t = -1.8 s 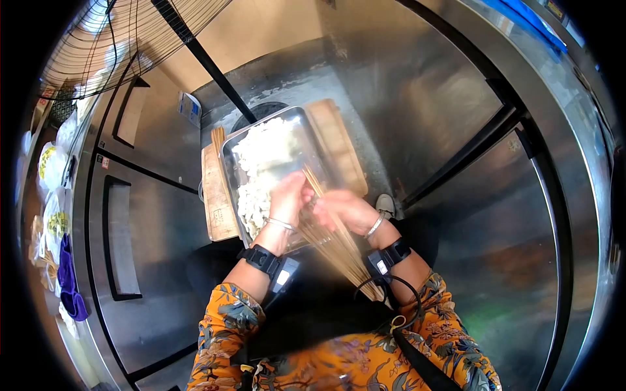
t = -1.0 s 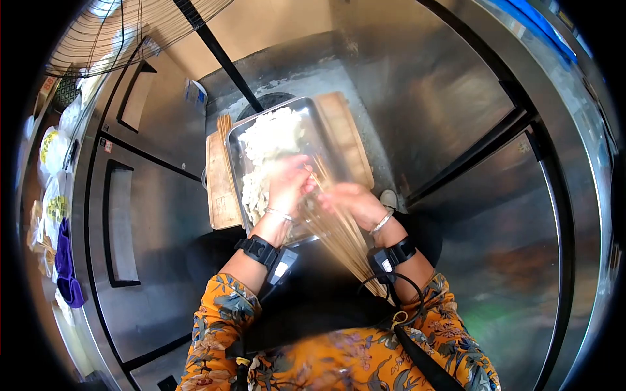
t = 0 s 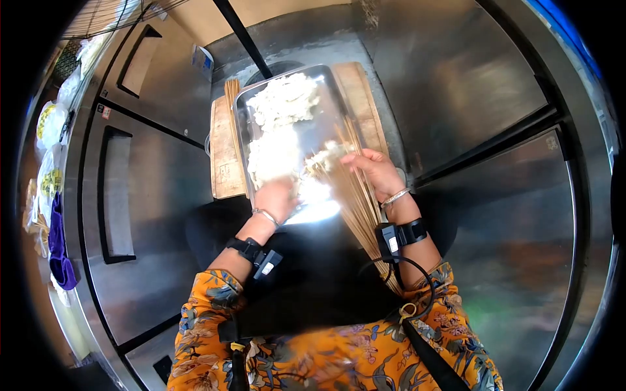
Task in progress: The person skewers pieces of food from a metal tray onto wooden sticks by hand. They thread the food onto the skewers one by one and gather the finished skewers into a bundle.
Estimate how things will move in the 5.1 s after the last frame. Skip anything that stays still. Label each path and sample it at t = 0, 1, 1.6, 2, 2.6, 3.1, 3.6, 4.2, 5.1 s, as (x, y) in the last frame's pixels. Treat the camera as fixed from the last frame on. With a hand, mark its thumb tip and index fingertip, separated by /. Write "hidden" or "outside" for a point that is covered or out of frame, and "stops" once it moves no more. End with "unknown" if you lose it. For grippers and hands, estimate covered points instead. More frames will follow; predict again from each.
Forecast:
left hand: (296, 199)/(288, 190) (318, 117)/(320, 113) (317, 119)/(315, 116) (316, 123)/(315, 119) (323, 126)/(324, 124) (319, 121)/(318, 117) (323, 132)/(324, 125) (318, 127)/(316, 118) (319, 131)/(321, 123)
right hand: (348, 158)/(346, 160) (342, 164)/(338, 166) (340, 163)/(336, 166) (341, 163)/(336, 164) (343, 161)/(339, 163) (340, 164)/(337, 167) stops

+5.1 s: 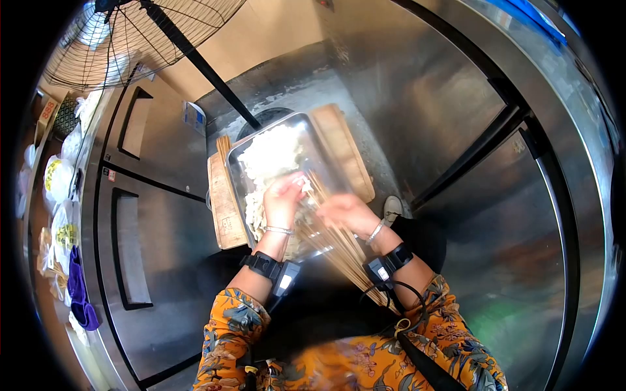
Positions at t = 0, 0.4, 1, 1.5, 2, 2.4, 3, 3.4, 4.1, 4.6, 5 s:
white food piece: (306, 185) (316, 194) hidden hidden hidden hidden hidden hidden hidden hidden hidden
white food piece: hidden hidden hidden hidden hidden hidden hidden hidden (306, 178) (309, 185) (314, 189)
left hand: (300, 181)/(300, 173) (315, 192)/(313, 186) (314, 188)/(315, 187) (308, 184)/(306, 179) (309, 192)/(307, 177) (286, 204)/(289, 200) (287, 225)/(287, 223) (300, 180)/(302, 176) (303, 179)/(305, 175) (303, 178)/(306, 175) (307, 182)/(310, 185)
right hand: (322, 212)/(319, 214) (326, 207)/(323, 209) (330, 206)/(324, 212) (329, 209)/(322, 212) (325, 217)/(323, 219) (340, 206)/(339, 210) (336, 212)/(334, 209) (328, 215)/(328, 216) stops

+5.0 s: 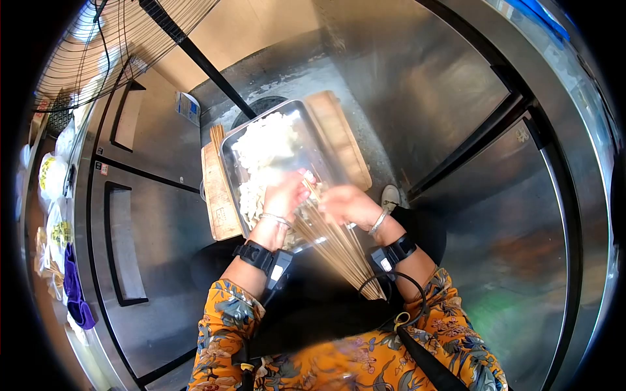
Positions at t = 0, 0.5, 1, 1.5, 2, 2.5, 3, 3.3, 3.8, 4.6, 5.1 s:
left hand: (302, 170)/(305, 174) (313, 179)/(310, 181) (287, 157)/(295, 153) (306, 166)/(308, 155) (308, 169)/(312, 163) (296, 180)/(297, 171) (286, 231)/(282, 213) (287, 234)/(280, 222) (265, 208)/(264, 204) (293, 166)/(293, 157) (302, 171)/(301, 164)
right hand: (322, 207)/(321, 208) (325, 192)/(324, 192) (321, 200)/(316, 209) (318, 192)/(313, 203) (321, 200)/(316, 210) (326, 200)/(321, 205) (325, 203)/(323, 207) (326, 202)/(324, 207) (324, 204)/(318, 207) (320, 206)/(318, 215) (317, 207)/(316, 215)

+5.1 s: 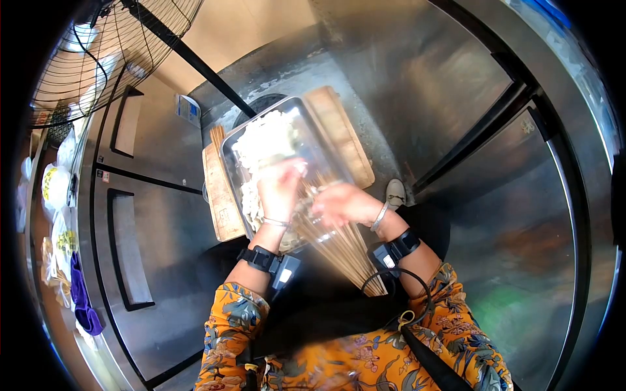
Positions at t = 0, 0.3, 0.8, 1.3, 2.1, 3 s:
left hand: (301, 169)/(301, 162) (289, 165)/(288, 158) (299, 175)/(300, 168) (295, 165)/(297, 159) (313, 185)/(317, 184) (325, 248)/(338, 249)
right hand: (318, 206)/(317, 213) (316, 207)/(315, 215) (318, 206)/(316, 213) (318, 204)/(316, 211) (321, 205)/(316, 209) (357, 237)/(358, 215)

